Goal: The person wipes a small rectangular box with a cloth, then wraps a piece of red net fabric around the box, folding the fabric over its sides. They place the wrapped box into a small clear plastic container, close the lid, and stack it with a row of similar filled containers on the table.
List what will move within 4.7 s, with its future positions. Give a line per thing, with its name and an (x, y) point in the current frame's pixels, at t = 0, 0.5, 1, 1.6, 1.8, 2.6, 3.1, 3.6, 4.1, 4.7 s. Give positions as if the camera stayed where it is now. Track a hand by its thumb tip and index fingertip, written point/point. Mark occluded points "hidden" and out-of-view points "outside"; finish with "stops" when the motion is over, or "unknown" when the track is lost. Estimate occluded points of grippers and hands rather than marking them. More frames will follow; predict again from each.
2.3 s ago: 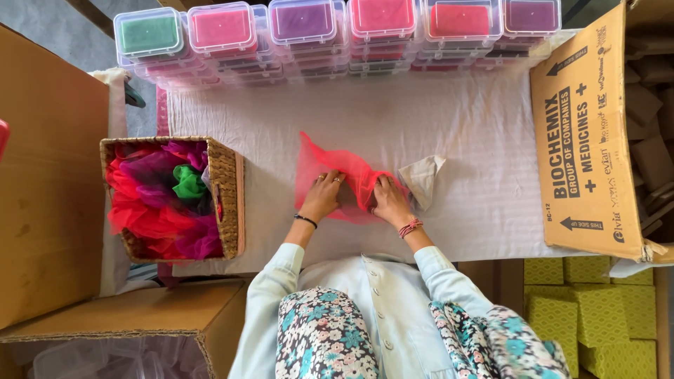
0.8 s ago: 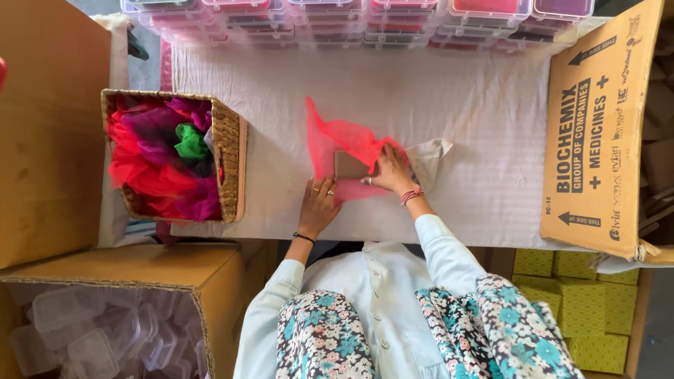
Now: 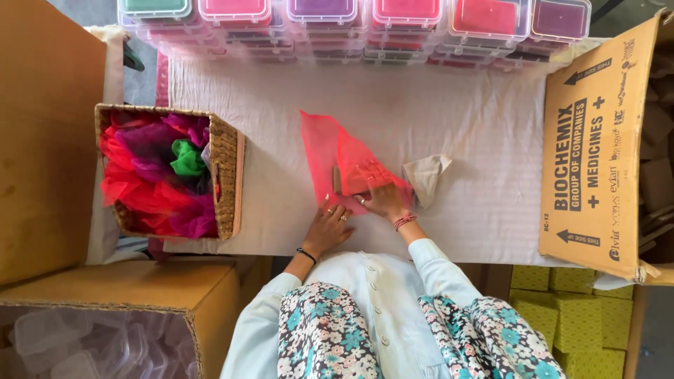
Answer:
red net fabric: (348, 168) (347, 167) (348, 170) (347, 173) (347, 170) (347, 170) (363, 167) (372, 162) (369, 156) (357, 152)
left hand: (353, 227)/(348, 209) (345, 217)/(348, 206) (346, 215)/(332, 192) (349, 216)/(331, 186) (348, 216)/(331, 185) (346, 216)/(330, 186) (321, 214)/(301, 194) (343, 194)/(341, 167) (339, 173)/(336, 152) (359, 188)/(364, 166)
right hand: (354, 195)/(359, 164) (359, 196)/(357, 164) (358, 195)/(359, 165) (357, 200)/(358, 169) (357, 201)/(355, 168) (353, 198)/(356, 169) (399, 154)/(420, 137) (372, 203)/(381, 181) (365, 195)/(365, 165) (364, 196)/(366, 170)

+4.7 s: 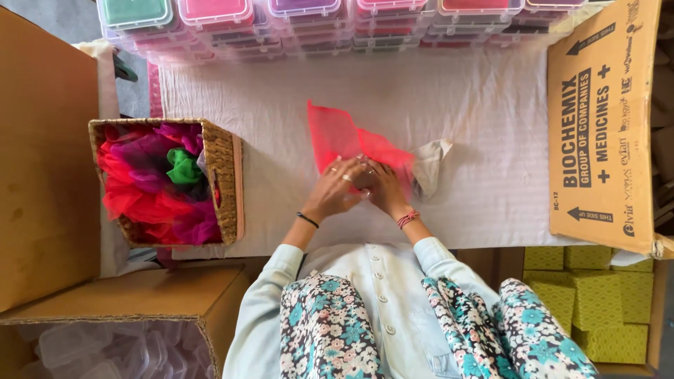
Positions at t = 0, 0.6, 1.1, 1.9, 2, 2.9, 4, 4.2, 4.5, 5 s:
red net fabric: (351, 147) (350, 153) (350, 156) (346, 159) (346, 159) (351, 164) (351, 172) (354, 164) (352, 160) (340, 159)
left hand: (355, 184)/(357, 161) (322, 187)/(320, 183) (324, 184)/(316, 174) (344, 203)/(339, 206) (344, 204)/(338, 206) (338, 209)/(340, 209) (343, 218)/(346, 211) (341, 193)/(341, 188) (334, 174)/(331, 170) (316, 167)/(311, 166)
right hand: (363, 191)/(362, 165) (387, 193)/(388, 186) (377, 171)/(380, 165) (360, 192)/(354, 158) (360, 194)/(355, 159) (361, 184)/(358, 150) (352, 199)/(356, 160) (345, 221)/(351, 181) (388, 170)/(387, 166) (376, 152)/(377, 149)

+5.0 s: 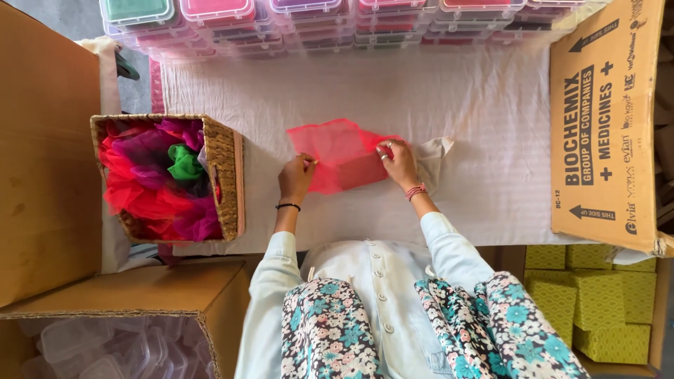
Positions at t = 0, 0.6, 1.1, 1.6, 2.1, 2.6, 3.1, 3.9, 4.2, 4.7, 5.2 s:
left hand: (318, 164)/(313, 162) (366, 186)/(363, 154) (361, 185)/(363, 156) (359, 192)/(355, 158) (311, 163)/(285, 166) (283, 173)/(274, 175) (358, 190)/(356, 161) stops
right hand: (379, 148)/(379, 145) (389, 147)/(387, 126) (383, 147)/(382, 144) (370, 190)/(360, 159) (368, 189)/(360, 157) (369, 188)/(362, 156) (369, 187)/(363, 156) (364, 145)/(362, 130) (365, 142)/(364, 134) (360, 164)/(366, 157) (362, 167)/(364, 158)

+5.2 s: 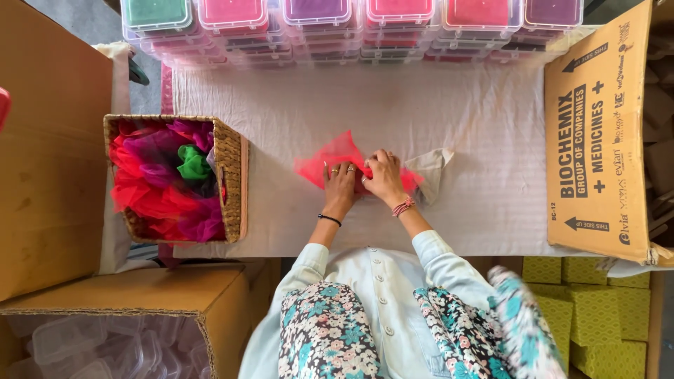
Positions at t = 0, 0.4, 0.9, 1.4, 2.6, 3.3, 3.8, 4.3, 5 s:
red net fabric: (353, 166) (353, 167) (356, 173) (358, 175) (366, 180) (361, 181) (363, 179) (363, 178) (368, 163)
small brown rectangular box: (362, 181) (362, 181) (360, 182) (361, 183) (367, 183) (361, 183) (364, 181) (365, 181) (368, 165)
left hand: (358, 195)/(355, 166) (359, 197)/(354, 166) (360, 194)/(347, 164) (361, 196)/(347, 165) (347, 181)/(351, 177) (348, 208)/(338, 185) (349, 193)/(358, 183) (352, 190)/(355, 181) (360, 170)/(361, 161)
right hand: (366, 175)/(368, 165) (367, 174)/(370, 162) (363, 193)/(366, 168) (369, 194)/(364, 176) (371, 198)/(362, 180) (373, 197)/(362, 173) (371, 197)/(365, 173) (374, 199)/(364, 176) (377, 167)/(375, 159)

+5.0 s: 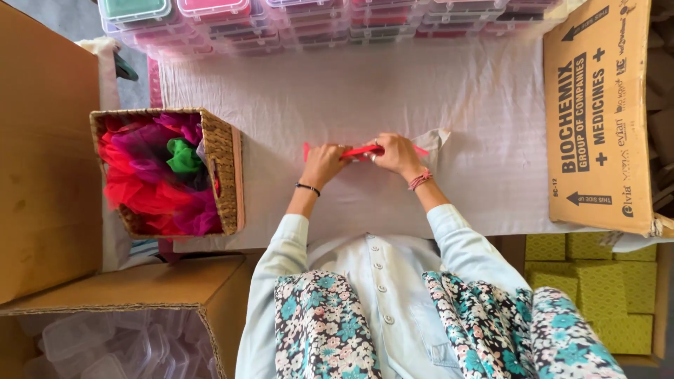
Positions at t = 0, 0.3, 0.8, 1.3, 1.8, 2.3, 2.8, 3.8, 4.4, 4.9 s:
red net fabric: (360, 153) (358, 151) (356, 153) (357, 158) (358, 161) (356, 167) (359, 168) (352, 158) (350, 160) (360, 159)
small brown rectangular box: (360, 155) (358, 154) (357, 155) (358, 160) (358, 165) (359, 170) (360, 171) (357, 164) (359, 168) (366, 169)
left hand: (353, 160)/(353, 151) (349, 154)/(350, 139) (345, 159)/(351, 144) (350, 164)/(351, 151) (350, 161)/(355, 154) (341, 167)/(351, 157) (339, 169)/(347, 157) (352, 171)/(359, 172) (354, 161)/(356, 161) (362, 165)/(363, 154)
right hand: (369, 156)/(367, 148) (372, 147)/(363, 141) (376, 157)/(362, 146) (370, 164)/(365, 155) (369, 161)/(368, 152) (375, 161)/(369, 156) (375, 180)/(371, 167) (369, 177)/(370, 163) (370, 176)/(380, 156) (367, 182)/(366, 175)

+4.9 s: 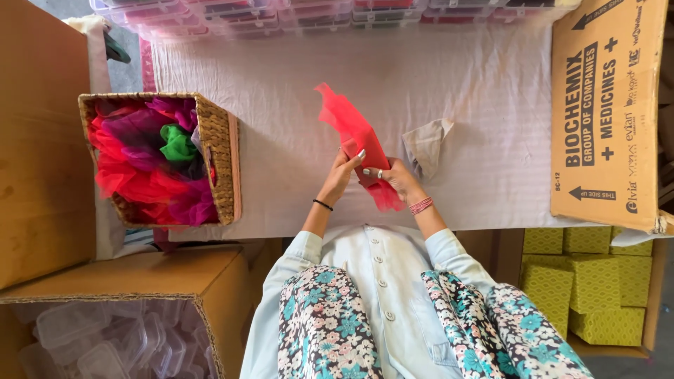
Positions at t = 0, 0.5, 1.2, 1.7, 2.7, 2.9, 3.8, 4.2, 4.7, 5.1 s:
red net fabric: (359, 147) (356, 145) (350, 146) (350, 146) (351, 168) (350, 168) (349, 173) (350, 170) (357, 181) (364, 181)
small brown rectangular box: (365, 158) (365, 157) (361, 162) (362, 163) (358, 176) (356, 174) (354, 176) (355, 175) (359, 181) (363, 182)
left hand: (361, 153)/(363, 142) (365, 152)/(365, 144) (351, 144)/(360, 135) (354, 144)/(362, 137) (345, 152)/(348, 130) (340, 151)/(343, 129) (339, 153)/(346, 136) (339, 150)/(348, 138) (342, 160)/(351, 150) (355, 161)/(359, 161)
right hand: (366, 171)/(365, 164) (363, 175)/(369, 165) (353, 185)/(375, 144) (355, 184)/(377, 146) (362, 180)/(357, 178) (358, 186)/(353, 181) (358, 196)/(359, 191) (362, 181)/(363, 188) (361, 181)/(362, 190) (364, 175)/(360, 181)

